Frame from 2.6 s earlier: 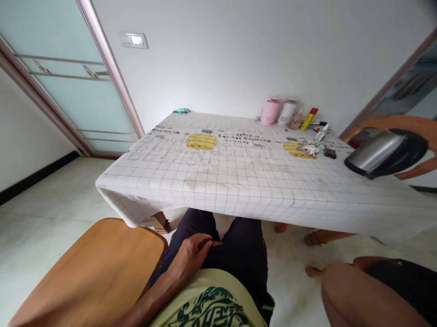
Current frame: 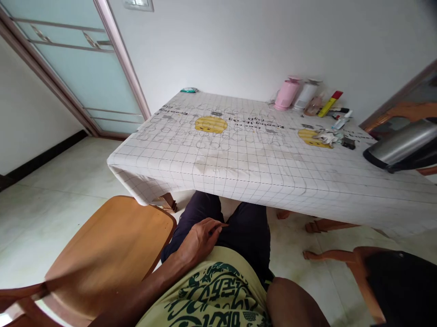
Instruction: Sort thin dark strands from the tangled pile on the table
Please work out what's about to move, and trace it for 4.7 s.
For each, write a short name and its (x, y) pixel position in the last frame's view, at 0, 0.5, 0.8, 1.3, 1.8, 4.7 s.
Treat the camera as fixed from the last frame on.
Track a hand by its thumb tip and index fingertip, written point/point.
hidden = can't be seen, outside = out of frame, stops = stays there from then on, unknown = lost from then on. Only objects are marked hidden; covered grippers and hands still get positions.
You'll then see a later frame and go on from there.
tangled pile of thin dark strands: (232, 142) (232, 142) (232, 142) (232, 142) (224, 141) (244, 145)
left hand: (219, 229)/(225, 229) (221, 229)/(227, 229) (219, 226)/(225, 225) (162, 131)/(156, 123) (186, 130)/(180, 126) (227, 108)/(221, 108)

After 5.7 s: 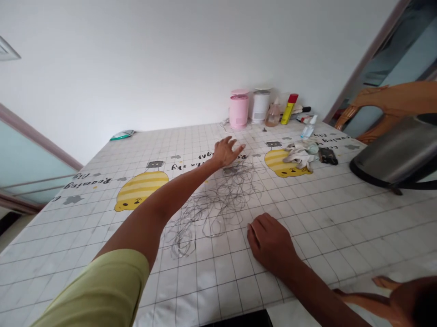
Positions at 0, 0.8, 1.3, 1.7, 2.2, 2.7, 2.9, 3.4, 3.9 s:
tangled pile of thin dark strands: (215, 202) (220, 217) (225, 212) (244, 212) (239, 212) stops
single thin dark strand: hidden hidden hidden hidden hidden (172, 184) (166, 189) (169, 184) (165, 194)
left hand: (244, 147)/(237, 143) (262, 190)/(258, 178) (193, 203)/(198, 193) (234, 196)/(229, 188) (161, 185)/(161, 182) (162, 185)/(166, 189) (165, 185)/(168, 192) (153, 184)/(162, 186) (158, 192)/(163, 197)
right hand: (252, 226)/(252, 238) (259, 224)/(267, 244) (252, 228)/(265, 246) (255, 225)/(267, 241) (199, 192)/(200, 194) (187, 183)/(188, 185) (171, 193)/(172, 198) (177, 183)/(182, 184) (169, 181)/(170, 184)

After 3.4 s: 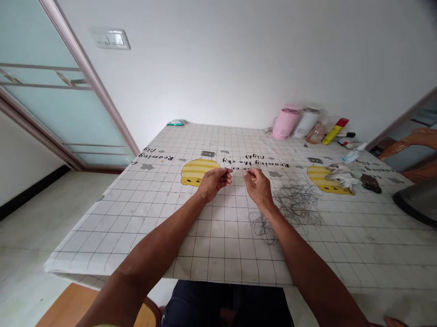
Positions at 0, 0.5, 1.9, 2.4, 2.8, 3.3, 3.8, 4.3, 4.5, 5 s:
left hand: (229, 168)/(232, 172) (234, 175)/(235, 180) (231, 173)/(229, 179) (235, 176)/(229, 180) (233, 173)/(228, 180) (237, 173)/(229, 185) (237, 173)/(226, 182) stops
right hand: (245, 172)/(245, 174) (250, 169)/(243, 171) (251, 170)/(240, 175) (254, 169)/(244, 179) (255, 169)/(244, 178) (256, 168)/(246, 177) (260, 168)/(248, 178) (253, 171)/(245, 181) stops

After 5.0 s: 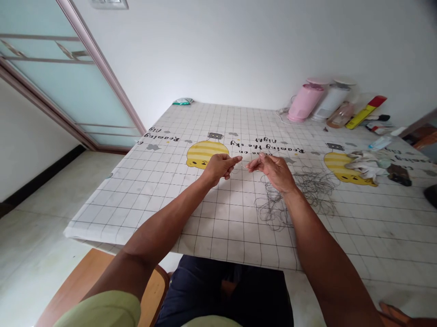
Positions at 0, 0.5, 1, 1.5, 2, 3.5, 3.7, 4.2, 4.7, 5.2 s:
left hand: (243, 156)/(228, 164) (240, 152)/(241, 156) (246, 163)/(242, 149) (241, 161)/(241, 151) (247, 162)/(237, 147) (242, 152)/(244, 156) (244, 157)/(244, 161) (246, 156)/(245, 151) (247, 157)/(247, 157) (248, 164)/(248, 165)
right hand: (264, 154)/(253, 166) (280, 143)/(262, 153) (275, 145)/(257, 155) (273, 146)/(255, 157) (275, 145)/(259, 154) (254, 153)/(254, 159) (252, 156)/(253, 160) (257, 154)/(258, 158) (256, 156)/(255, 158) (255, 164)/(250, 159)

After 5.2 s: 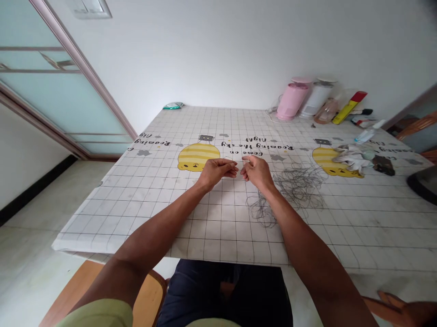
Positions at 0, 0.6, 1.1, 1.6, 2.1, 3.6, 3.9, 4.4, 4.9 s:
right hand: (245, 163)/(240, 159) (239, 170)/(241, 158) (243, 164)/(238, 157) (242, 170)/(232, 169) (239, 168)/(234, 166) (246, 159)/(241, 159) (243, 161)/(238, 163) stops

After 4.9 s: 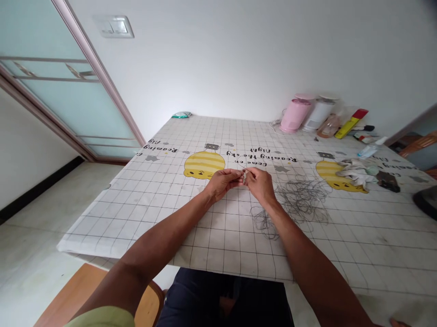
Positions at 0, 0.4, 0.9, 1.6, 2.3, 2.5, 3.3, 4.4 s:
single thin dark strand: (244, 175) (243, 175) (239, 169) (241, 176) (193, 148) (167, 143) hidden hidden
left hand: (243, 173)/(242, 175) (242, 172)/(240, 172) (233, 166)/(231, 168) (238, 179)/(243, 180) (189, 150)/(194, 152) (165, 146)/(171, 147) (181, 152)/(175, 144) (172, 141)/(164, 137)
right hand: (247, 172)/(241, 175) (245, 170)/(241, 176) (247, 165)/(243, 174) (253, 160)/(247, 170) (255, 159)/(247, 171) (247, 166)/(243, 176) (238, 178)/(238, 183) (238, 181)/(238, 186)

